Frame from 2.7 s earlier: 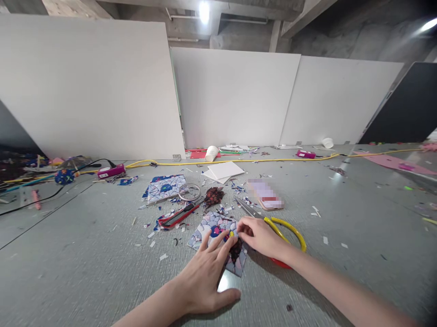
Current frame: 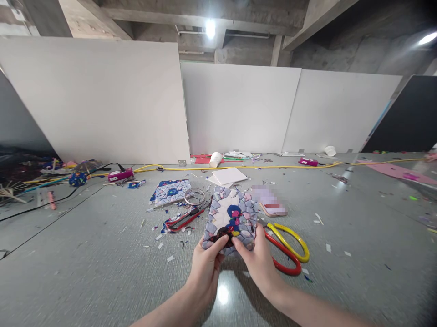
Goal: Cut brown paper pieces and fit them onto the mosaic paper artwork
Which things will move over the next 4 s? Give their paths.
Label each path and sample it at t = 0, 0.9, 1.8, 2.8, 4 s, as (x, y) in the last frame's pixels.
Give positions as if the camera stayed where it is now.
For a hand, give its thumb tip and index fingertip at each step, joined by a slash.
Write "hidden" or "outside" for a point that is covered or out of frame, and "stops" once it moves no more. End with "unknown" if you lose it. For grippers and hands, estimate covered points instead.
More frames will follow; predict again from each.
mosaic paper artwork: (231, 217) (219, 194) (205, 185) (202, 189) (206, 191)
scissors with red and yellow handles: (270, 234) (266, 233) (258, 229) (241, 221) (244, 220)
left hand: (228, 236)/(223, 230) (219, 204)/(211, 206) (206, 195)/(197, 198) (204, 195)/(195, 200) (206, 197)/(200, 196)
right hand: (235, 237)/(246, 219) (280, 239)/(271, 234) (250, 230)/(262, 240) (233, 226)/(244, 227) (238, 229)/(246, 228)

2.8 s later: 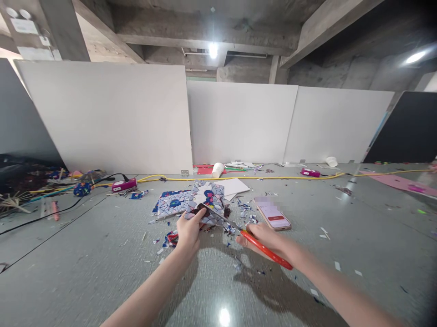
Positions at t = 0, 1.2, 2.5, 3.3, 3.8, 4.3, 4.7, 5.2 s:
mosaic paper artwork: (206, 201) (210, 202) (212, 205) (215, 207) (230, 211) (240, 211) (235, 213) (249, 203)
scissors with red and yellow handles: (246, 234) (248, 233) (250, 235) (262, 213) (265, 217) (267, 217) (264, 218) (279, 207)
left hand: (208, 207)/(199, 212) (210, 209)/(204, 208) (213, 211)/(207, 209) (215, 214)/(209, 213) (229, 225)/(223, 220) (228, 224)/(216, 213) (232, 227)/(237, 226) (222, 228)/(223, 207)
right hand: (237, 240)/(248, 241) (243, 243)/(251, 242) (244, 243)/(254, 241) (253, 213)/(262, 225) (240, 227)/(252, 226) (243, 226)/(255, 217) (241, 229)/(254, 222) (254, 213)/(269, 214)

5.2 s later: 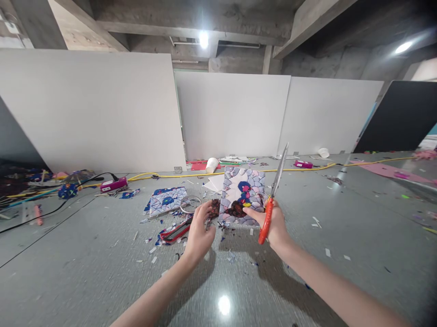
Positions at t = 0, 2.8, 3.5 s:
mosaic paper artwork: (242, 197) (212, 201) (219, 208)
scissors with red and yellow handles: (270, 200) (256, 221) (258, 223)
left hand: (215, 224)/(215, 202) (204, 203)/(202, 203) (209, 207)/(208, 203)
right hand: (246, 208)/(262, 208) (257, 230)/(268, 225) (257, 238)/(274, 236)

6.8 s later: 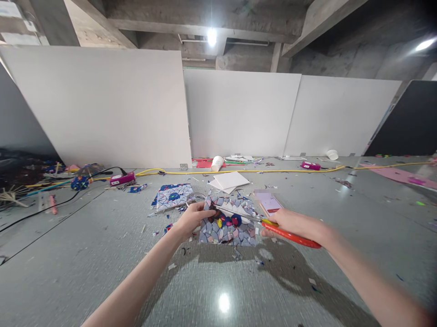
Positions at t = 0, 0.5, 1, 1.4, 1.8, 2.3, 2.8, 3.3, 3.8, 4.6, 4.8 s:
mosaic paper artwork: (228, 221) (229, 235) (234, 249) (237, 234) (235, 228) (235, 228) (235, 227) (231, 230) (210, 214) stops
scissors with red and yellow handles: (265, 223) (269, 210) (267, 208) (264, 208) (268, 207) (268, 207) (270, 208) (264, 213) stops
left hand: (219, 212)/(218, 210) (221, 221)/(221, 217) (226, 228)/(230, 223) (226, 212)/(226, 197) (226, 212)/(231, 203) (224, 212)/(231, 212) (227, 212)/(213, 197) (224, 210)/(216, 206) (207, 199)/(196, 196) (209, 199)/(200, 196) (210, 199)/(201, 196)
right hand: (263, 232)/(274, 237) (267, 213)/(278, 218) (257, 208)/(264, 225) (245, 218)/(253, 216) (247, 215)/(258, 214) (247, 216)/(259, 214) (248, 213)/(261, 214) (245, 215)/(254, 218) (256, 227)/(264, 223) (255, 226)/(270, 225) (255, 224)/(270, 226)

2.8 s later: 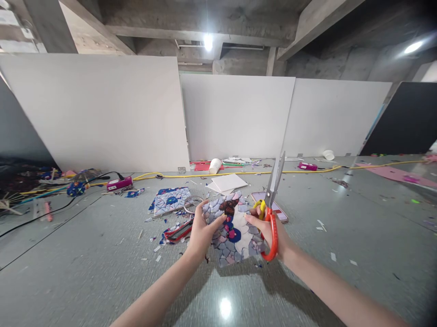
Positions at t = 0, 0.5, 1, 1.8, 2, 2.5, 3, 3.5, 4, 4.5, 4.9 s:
mosaic paper artwork: (233, 230) (229, 233) (208, 217) stops
scissors with red and yellow handles: (268, 210) (261, 216) (259, 217) (259, 218) (259, 218) (259, 216) (257, 213) stops
left hand: (225, 215)/(211, 200) (221, 214)/(214, 209) (204, 202)/(194, 199) (206, 202)/(198, 200) (207, 203)/(199, 200) (208, 204)/(199, 201) (207, 202)/(198, 197) stops
right hand: (246, 215)/(258, 216) (242, 218)/(252, 220) (254, 229)/(262, 225) (253, 228)/(268, 227) (253, 227)/(269, 228) (252, 226)/(266, 223) (251, 219)/(264, 214) (252, 218)/(264, 213) (252, 218)/(263, 208) (251, 218)/(263, 205) (251, 218)/(264, 203)

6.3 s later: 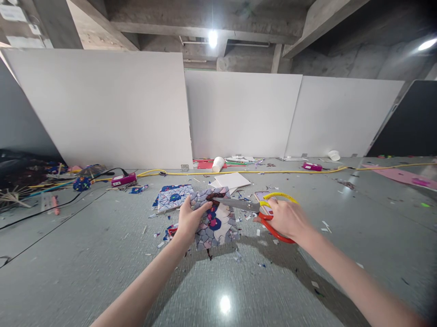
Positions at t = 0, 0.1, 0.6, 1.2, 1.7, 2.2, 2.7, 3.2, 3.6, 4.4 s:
mosaic paper artwork: (214, 218) (214, 218) (215, 218) (215, 219) (215, 220) (215, 221) (234, 243) (234, 245) (237, 239) (227, 245)
scissors with red and yellow handles: (261, 209) (261, 209) (262, 208) (261, 209) (259, 212) (265, 207) (251, 219) (252, 218) (256, 211) (257, 209)
left hand: (211, 202)/(203, 196) (211, 202)/(203, 197) (211, 202)/(201, 195) (213, 203)/(203, 197) (213, 204)/(203, 197) (213, 204)/(203, 198) (232, 222)/(223, 212) (226, 212)/(221, 210) (209, 213)/(211, 199) (235, 228)/(230, 210)
right hand: (256, 215)/(268, 205) (256, 215)/(268, 205) (258, 215)/(269, 204) (257, 216)/(267, 205) (255, 218)/(268, 215) (256, 209)/(266, 213) (245, 224)/(258, 226) (244, 226)/(257, 226) (247, 220)/(263, 221) (246, 221)/(264, 221)

